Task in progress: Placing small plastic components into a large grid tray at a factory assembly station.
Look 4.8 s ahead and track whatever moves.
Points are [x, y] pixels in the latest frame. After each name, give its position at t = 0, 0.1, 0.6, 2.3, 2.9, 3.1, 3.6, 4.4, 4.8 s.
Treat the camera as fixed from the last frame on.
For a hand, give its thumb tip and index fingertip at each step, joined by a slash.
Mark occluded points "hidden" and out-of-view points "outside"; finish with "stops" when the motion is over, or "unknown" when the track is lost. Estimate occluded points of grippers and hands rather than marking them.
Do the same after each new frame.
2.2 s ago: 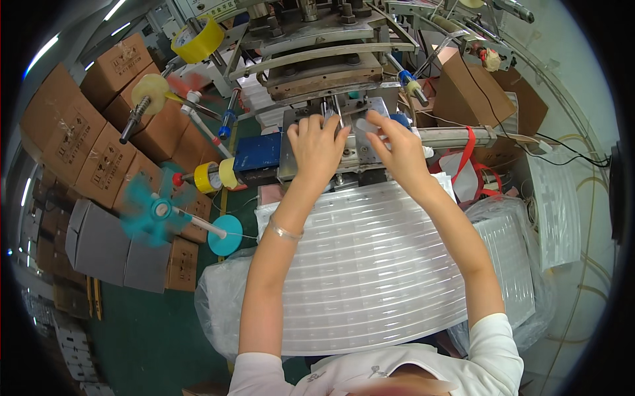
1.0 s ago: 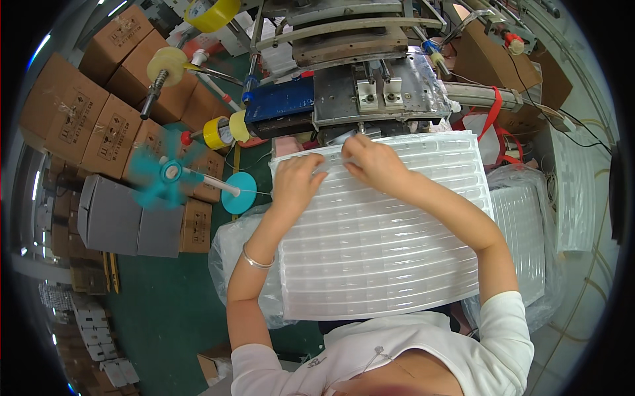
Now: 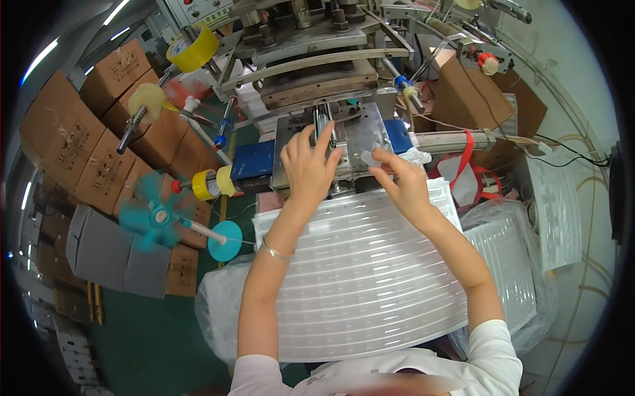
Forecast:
small clear plastic cap: [323, 119] [334, 118] [311, 198] hidden hidden hidden hidden hidden hidden
small clear plastic cap: [369, 157] [378, 144] [350, 119] [335, 132] [355, 224] [358, 220] hidden hidden hidden
small clear plastic cap: hidden hidden hidden [357, 133] [355, 129] [355, 129] [355, 129] [326, 121] [352, 184]
small clear plastic cap: hidden hidden hidden hidden hidden hidden [352, 216] [387, 151] [351, 120]
left hand: [336, 151]/[327, 130] [351, 143]/[344, 124] [314, 207]/[310, 192] [342, 144]/[336, 130] [357, 234]/[350, 230] [360, 229]/[353, 223] [312, 220]/[314, 212] [327, 148]/[326, 132] [336, 193]/[341, 177]
right hand: [371, 172]/[374, 155] [377, 157]/[381, 140] [356, 131]/[356, 118] [363, 147]/[361, 132] [364, 133]/[363, 114] [394, 170]/[390, 155] [364, 221]/[355, 218] [391, 161]/[386, 147] [348, 132]/[347, 122]

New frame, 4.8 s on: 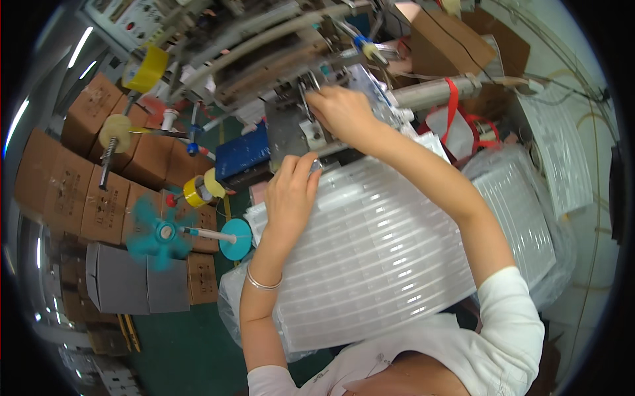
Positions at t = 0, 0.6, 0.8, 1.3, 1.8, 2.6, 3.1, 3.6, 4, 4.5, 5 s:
small clear plastic cap: [316, 164] [328, 190] [347, 185] hidden hidden hidden hidden hidden hidden hidden hidden
small clear plastic cap: [313, 95] [314, 102] [314, 102] [314, 102] [314, 102] [360, 188] [359, 184] hidden hidden hidden hidden
small clear plastic cap: hidden [358, 187] [357, 180] [370, 159] [356, 132] [311, 102] [311, 102] [311, 102] [311, 102] [330, 175] [333, 196]
small clear plastic cap: hidden hidden hidden hidden hidden hidden [374, 176] [384, 141] [371, 124] [309, 93] [310, 98]
left hand: [313, 173]/[313, 157] [327, 206]/[323, 196] [341, 202]/[340, 188] [325, 204]/[327, 191] [292, 135]/[282, 121] [355, 201]/[360, 184] [357, 198]/[359, 185] [346, 200]/[346, 187] [308, 141]/[299, 127] [337, 184]/[334, 166] [346, 201]/[341, 192]
right hand: [312, 108]/[309, 98] [364, 192]/[355, 189] [365, 187]/[359, 181] [366, 164]/[363, 157] [365, 144]/[356, 130] [338, 114]/[337, 99] [385, 184]/[377, 179] [383, 151]/[380, 140] [374, 136]/[369, 120] [311, 107]/[310, 97] [370, 130]/[365, 116]

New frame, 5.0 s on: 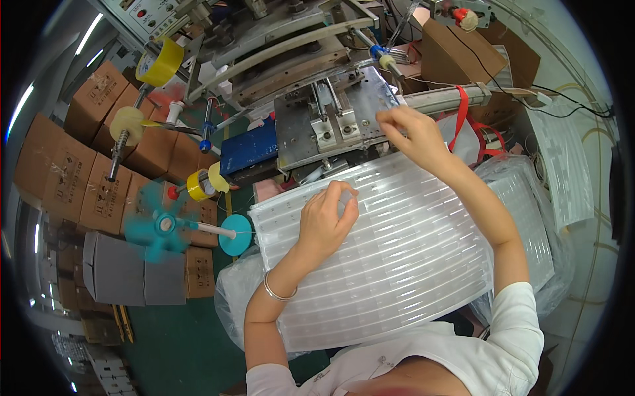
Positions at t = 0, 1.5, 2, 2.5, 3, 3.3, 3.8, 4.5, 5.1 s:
small clear plastic cap: [325, 96] [310, 97] [355, 155] [396, 173] hidden hidden hidden hidden hidden
small clear plastic cap: hidden [361, 105] [324, 96] [341, 101] [341, 101] [341, 101] [310, 101] [340, 177] [400, 174]
small clear plastic cap: hidden hidden hidden [421, 172] [437, 134] [429, 116] [375, 100] [324, 101] [324, 101]
left hand: [357, 203]/[352, 193] [313, 121]/[317, 104] [358, 165]/[350, 145] [388, 190]/[390, 178] [406, 180]/[409, 168] [386, 193]/[394, 173] [325, 114]/[318, 98] [353, 184]/[345, 169] [403, 187]/[394, 171]
right hand: [384, 133]/[380, 119] [370, 116]/[366, 99] [339, 106]/[336, 87] [427, 178]/[420, 176] [435, 143]/[435, 130] [435, 126]/[432, 118] [375, 110]/[373, 92] [400, 115]/[393, 106] [437, 167]/[432, 165]

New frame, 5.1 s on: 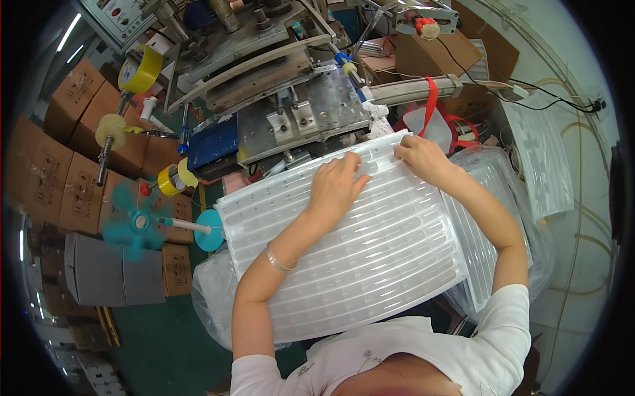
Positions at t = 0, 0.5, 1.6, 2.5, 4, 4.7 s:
small clear plastic cap: [286, 99] [286, 99] [277, 117] [394, 150] hidden hidden
small clear plastic cap: [399, 152] [402, 152] [291, 95] stops
left hand: [369, 179]/[359, 163] [392, 170]/[387, 160] [294, 127]/[289, 116] [387, 161]/[392, 147] [236, 238]/[241, 235] [246, 234]/[247, 234]
right hand: [406, 159]/[401, 157] [409, 161]/[405, 157] [301, 100]/[298, 86] [482, 387]/[523, 378] [285, 265]/[269, 256] [256, 238]/[251, 230]

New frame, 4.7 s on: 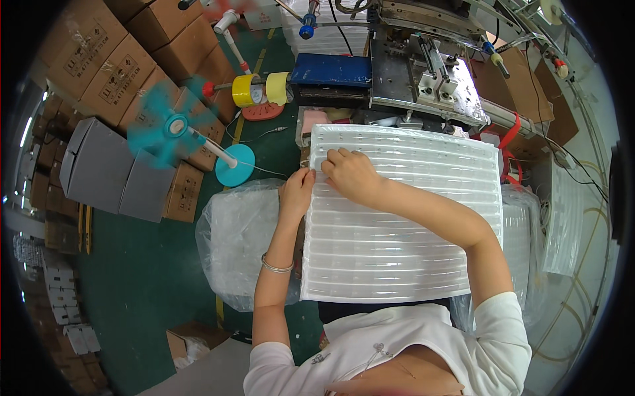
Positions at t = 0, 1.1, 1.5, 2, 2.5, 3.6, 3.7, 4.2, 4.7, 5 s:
small clear plastic cap: [434, 58] [437, 59] [414, 95] [324, 142] [326, 152] hidden hidden hidden hidden hidden
small clear plastic cap: [325, 172] [482, 97] [439, 57] [440, 65] [440, 65] [363, 96] [289, 138] hidden hidden hidden
small clear plastic cap: hidden hidden hidden hidden [342, 160] [434, 59] [433, 56] [433, 66] stops
small clear plastic cap: hidden hidden hidden hidden hidden hidden hidden hidden [367, 157] [407, 143]
left hand: [312, 175]/[311, 176] [438, 89]/[439, 71] [409, 108]/[414, 91] [326, 153]/[327, 133] [320, 165]/[326, 149] [367, 105]/[359, 94] [283, 134]/[283, 135] [309, 179]/[307, 173] [316, 167]/[312, 161] [291, 149]/[290, 144]
right hand: [330, 181]/[329, 171] [473, 105]/[476, 94] [433, 67]/[436, 60] [388, 151]/[379, 139] [358, 169]/[346, 163] [433, 72]/[431, 62] [433, 65]/[432, 56] [383, 161]/[370, 152] [374, 167]/[363, 161] [399, 154]/[394, 137]

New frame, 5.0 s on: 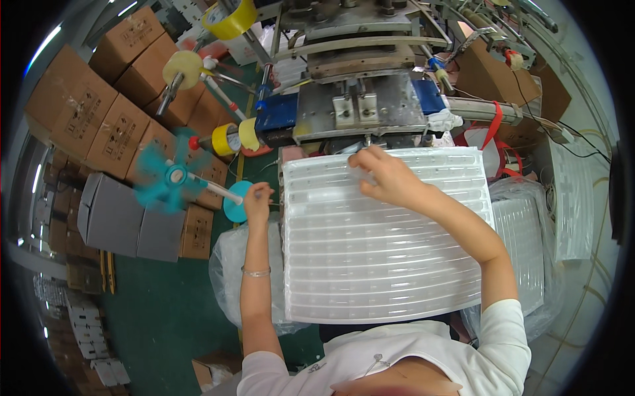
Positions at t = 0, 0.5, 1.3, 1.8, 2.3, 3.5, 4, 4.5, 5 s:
small clear plastic cap: [353, 89] [358, 76] [320, 189] [345, 187] hidden hidden hidden hidden hidden
small clear plastic cap: [359, 173] [427, 105] [386, 80] [386, 80] [386, 80] [360, 185] hidden hidden hidden
small clear plastic cap: hidden hidden hidden [375, 179] [410, 144] [395, 77] [395, 77] [395, 77] [366, 68]
small clear plastic cap: hidden hidden hidden hidden hidden hidden [370, 187] [382, 174] [426, 106]
left hand: [272, 188]/[272, 184] [379, 104]/[369, 79] [319, 200]/[318, 186] [342, 200]/[347, 187] [333, 193]/[333, 178] [350, 198]/[355, 187] [395, 343]/[424, 301] [380, 339]/[412, 311] [384, 94]/[371, 76]
right hand: [363, 181]/[355, 165] [425, 118]/[420, 102] [380, 144]/[373, 132] [376, 187]/[370, 176] [399, 153]/[398, 144] [402, 114]/[402, 96] [388, 193]/[367, 186] [390, 183]/[380, 167] [426, 116]/[421, 99]

